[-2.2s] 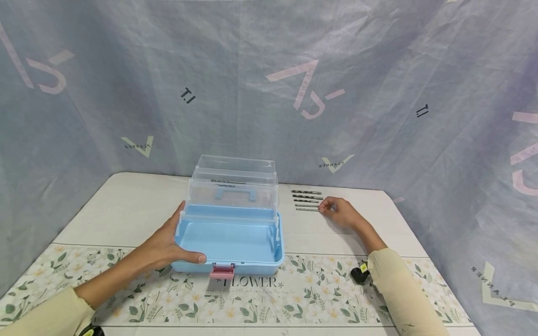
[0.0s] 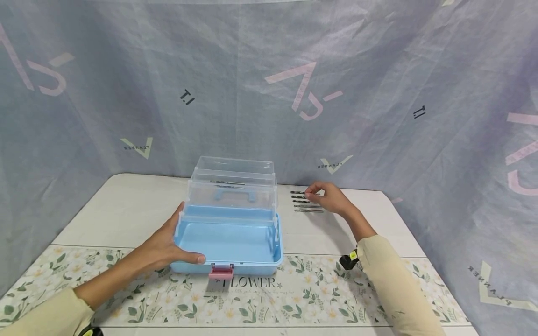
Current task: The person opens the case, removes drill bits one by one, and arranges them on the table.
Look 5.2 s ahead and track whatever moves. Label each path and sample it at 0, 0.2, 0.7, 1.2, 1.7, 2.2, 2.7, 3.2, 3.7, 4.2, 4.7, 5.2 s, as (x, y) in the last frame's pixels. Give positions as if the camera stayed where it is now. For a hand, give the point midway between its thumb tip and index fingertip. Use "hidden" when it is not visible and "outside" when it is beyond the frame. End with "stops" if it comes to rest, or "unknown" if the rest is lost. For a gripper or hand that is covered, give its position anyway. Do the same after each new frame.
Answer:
long silver drill bit: (228, 183) (228, 183) (228, 183) (228, 183) (228, 183) (228, 183) (228, 183) (227, 183) (227, 182) (231, 175) (243, 175) (255, 176)
right hand: (307, 196) (302, 193) (288, 184) (276, 175) (262, 174) (250, 175) (243, 180) (239, 182) (240, 183) (244, 177) (257, 177) (271, 179)

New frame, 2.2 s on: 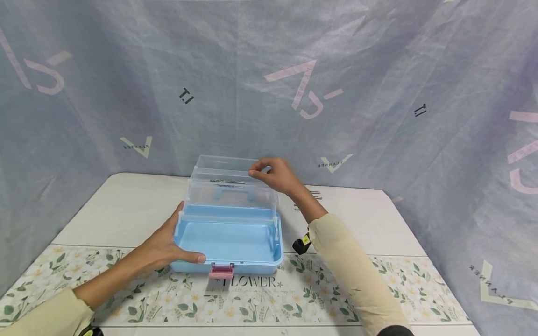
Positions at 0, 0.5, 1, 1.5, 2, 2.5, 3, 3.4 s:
long silver drill bit: (228, 182) (228, 182) (227, 182) (227, 182) (231, 175) (243, 174) (255, 175) (266, 176)
right hand: (250, 174) (243, 179) (239, 182) (240, 182) (244, 176) (257, 176) (271, 178) (281, 179)

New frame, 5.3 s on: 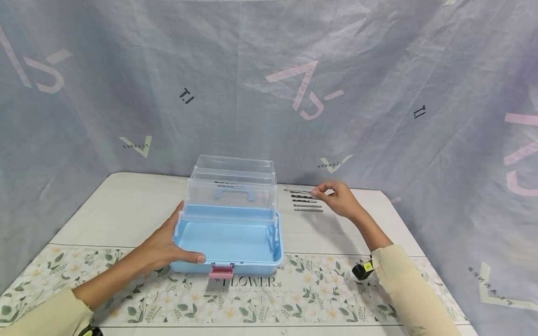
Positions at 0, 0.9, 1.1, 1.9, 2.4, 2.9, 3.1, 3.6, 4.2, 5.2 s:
long silver drill bit: (300, 191) (309, 209) (309, 213) stops
right hand: (314, 195) (322, 212) (323, 214) (323, 217) (322, 217) (322, 216) (323, 216) (325, 216) (319, 205) (265, 181)

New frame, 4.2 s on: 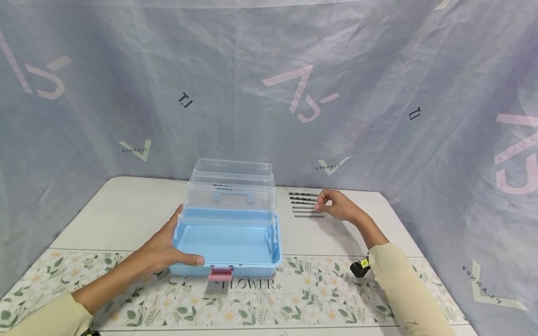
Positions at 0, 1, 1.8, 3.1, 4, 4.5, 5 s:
black twist drill bit: (226, 185) (226, 185) (226, 185) (226, 184) (228, 180) (237, 180) (250, 180)
right hand: (318, 207) (263, 183) (243, 181) (237, 186) (241, 184) (250, 184) (265, 183)

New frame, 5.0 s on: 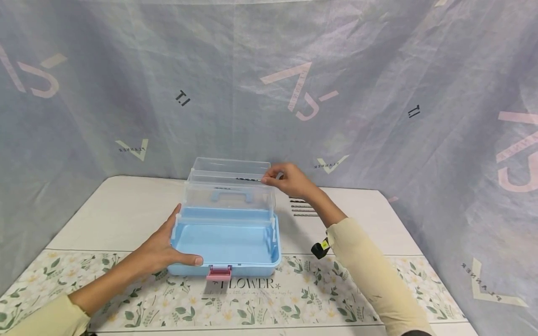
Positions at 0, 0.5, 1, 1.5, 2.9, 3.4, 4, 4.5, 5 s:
black twist drill bit: (249, 179) (268, 179) (290, 187) (307, 203) (308, 220) stops
right hand: (263, 182) (282, 182) (304, 191) (320, 206) (320, 221) (319, 219) (305, 203) (282, 190) (259, 183)

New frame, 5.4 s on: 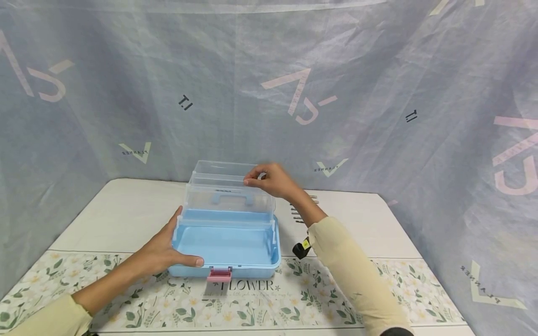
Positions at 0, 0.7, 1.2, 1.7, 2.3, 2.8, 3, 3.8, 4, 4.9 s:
short black twist drill bit: (227, 191) (227, 191) (229, 187) (228, 189) (229, 186) (238, 177) (247, 177) (278, 185) (285, 188) (304, 206)
right hand: (245, 183) (238, 188) (238, 189) (238, 189) (239, 186) (250, 179) (260, 179) (289, 187) (296, 191) (314, 208)

